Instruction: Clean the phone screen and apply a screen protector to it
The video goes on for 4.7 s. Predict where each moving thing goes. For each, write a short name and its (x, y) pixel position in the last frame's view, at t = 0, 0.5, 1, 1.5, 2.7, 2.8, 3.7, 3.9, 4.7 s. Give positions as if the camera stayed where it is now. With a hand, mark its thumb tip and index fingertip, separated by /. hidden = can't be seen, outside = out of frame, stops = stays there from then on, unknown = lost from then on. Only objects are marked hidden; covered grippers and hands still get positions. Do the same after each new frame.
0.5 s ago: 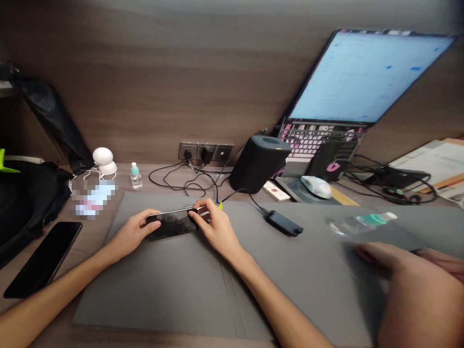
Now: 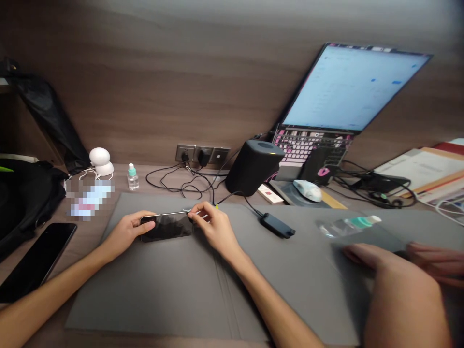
smartphone with pale back and silver edges: (166, 226) (165, 228) (168, 224) (168, 225) (168, 225) (168, 225) (166, 227) (166, 229) (170, 248)
crumpled white cleaning wipe: (201, 214) (201, 214) (201, 214) (201, 214) (201, 214) (201, 214) (184, 220) (181, 223) (199, 215)
left hand: (156, 223)/(160, 219) (157, 226)/(160, 222) (162, 225)/(160, 221) (160, 224)/(161, 221) (159, 223)/(159, 219) (158, 222)/(159, 216) (162, 241)/(163, 207) (162, 242)/(164, 209) (164, 259)/(177, 230)
right hand: (190, 213)/(192, 216) (192, 213)/(193, 217) (201, 219)/(196, 216) (207, 223)/(195, 215) (193, 215)/(188, 210) (195, 212)/(192, 210) (196, 217)/(190, 217) (189, 222)/(186, 225) (201, 208)/(203, 212)

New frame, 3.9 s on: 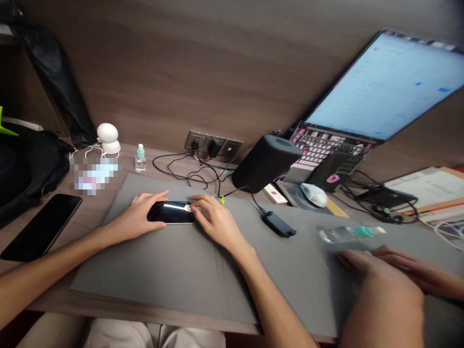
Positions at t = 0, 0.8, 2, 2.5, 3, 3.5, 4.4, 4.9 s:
smartphone with pale back and silver edges: (171, 212) (174, 230) (169, 222) stops
crumpled white cleaning wipe: (189, 207) (208, 202) (207, 200) (209, 203) (212, 214) (199, 222) (188, 205) (191, 203)
left hand: (166, 223)/(169, 192) (166, 239)/(181, 214) (187, 202)/(190, 195) (189, 200)/(185, 202) (179, 201)/(178, 206) (185, 214)/(175, 218) (181, 205)/(174, 193) (179, 202)/(171, 196)
right hand: (194, 208)/(190, 211) (208, 196)/(208, 200) (203, 195)/(199, 189) (200, 197)/(194, 187) (201, 194)/(194, 190) (197, 201)/(185, 192) (191, 204)/(188, 187) (198, 192)/(196, 190)

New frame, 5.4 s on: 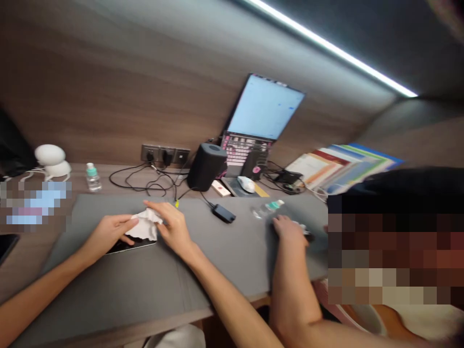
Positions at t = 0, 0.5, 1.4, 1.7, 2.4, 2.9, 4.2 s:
crumpled white cleaning wipe: (145, 224) (137, 227) (135, 227) (142, 227) (140, 232) (114, 238) (154, 197)
left hand: (142, 221)/(144, 225) (137, 218)/(144, 226) (134, 218)/(133, 218) (133, 225)/(133, 218) (113, 207)/(118, 206) (105, 198)/(108, 198) (131, 214)/(133, 212)
right hand: (156, 221)/(142, 205) (150, 223)/(137, 221) (135, 226)/(133, 220) (149, 222)/(143, 219) (150, 243)/(134, 240) (114, 264)/(107, 245) (160, 202)/(152, 197)

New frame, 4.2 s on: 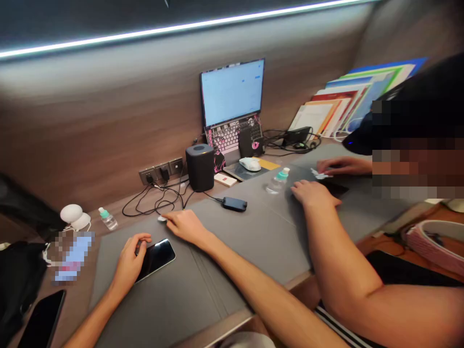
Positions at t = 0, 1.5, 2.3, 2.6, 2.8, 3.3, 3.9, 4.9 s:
crumpled white cleaning wipe: (162, 219) (162, 257) (166, 253) (164, 254) (166, 251) (168, 249) (134, 268) (160, 261)
left hand: (147, 243)/(149, 240) (136, 258)/(142, 254) (134, 256)/(143, 254) (133, 254)/(142, 253) (129, 253)/(143, 252) (114, 247)/(138, 244) (115, 248)/(134, 238) (123, 248)/(136, 243)
right hand: (169, 222)/(162, 220) (165, 257)/(168, 265) (170, 255)/(173, 262) (168, 257)/(173, 266) (171, 250)/(174, 260) (174, 247)/(174, 257) (149, 279)/(130, 278) (164, 262)/(169, 271)

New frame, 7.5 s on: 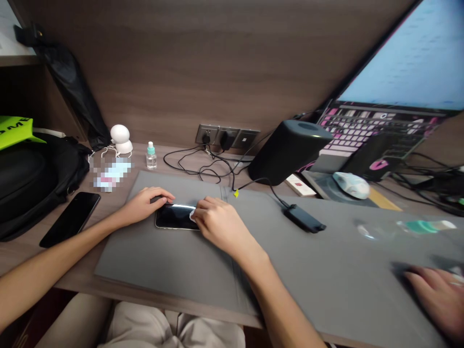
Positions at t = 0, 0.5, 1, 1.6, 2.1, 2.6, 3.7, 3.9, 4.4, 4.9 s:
crumpled white cleaning wipe: (194, 215) (187, 214) (190, 212) (193, 209) (192, 209) (190, 207) (197, 205) (184, 204) (195, 204) (195, 205)
left hand: (168, 199)/(173, 200) (167, 198)/(173, 200) (166, 198)/(172, 200) (165, 197)/(172, 199) (165, 196)/(171, 200) (164, 197)/(171, 201) (171, 206)/(175, 200) (171, 219)/(178, 191) (155, 192)/(168, 185) (155, 192)/(168, 187)
right hand: (195, 214)/(196, 222) (191, 215)/(191, 221) (192, 213)/(192, 220) (195, 209)/(196, 217) (194, 210)/(194, 219) (192, 212)/(187, 217) (200, 206)/(198, 214) (189, 214)/(181, 214) (197, 208)/(196, 216) (197, 208)/(194, 215)

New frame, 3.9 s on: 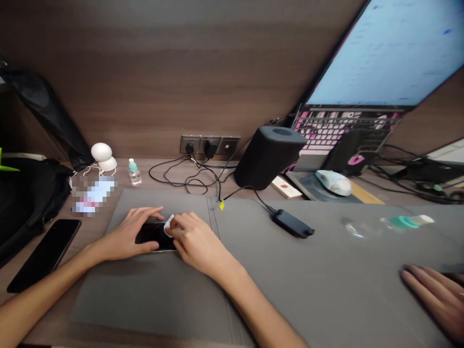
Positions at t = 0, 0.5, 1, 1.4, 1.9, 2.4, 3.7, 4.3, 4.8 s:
smartphone with pale back and silver edges: (161, 237) (161, 237) (161, 237) (161, 237) (168, 238) (164, 231) (155, 226) (153, 228) (160, 225)
crumpled white cleaning wipe: (169, 225) (181, 223) (181, 225) (165, 229) (182, 214) (198, 217) (160, 216) (152, 216) (172, 211)
left hand: (156, 243)/(162, 211) (137, 215)/(151, 205) (138, 215)/(151, 208) (140, 217)/(154, 212) (160, 257)/(167, 227) (152, 233)/(159, 227) (153, 229)/(157, 227) stops
right hand: (174, 236)/(166, 235) (182, 228)/(183, 236) (182, 228)/(180, 235) (173, 239)/(163, 237) (188, 218)/(182, 215) (207, 209)/(200, 218) (168, 234)/(154, 221) (160, 239)/(141, 224) (184, 227)/(167, 215)

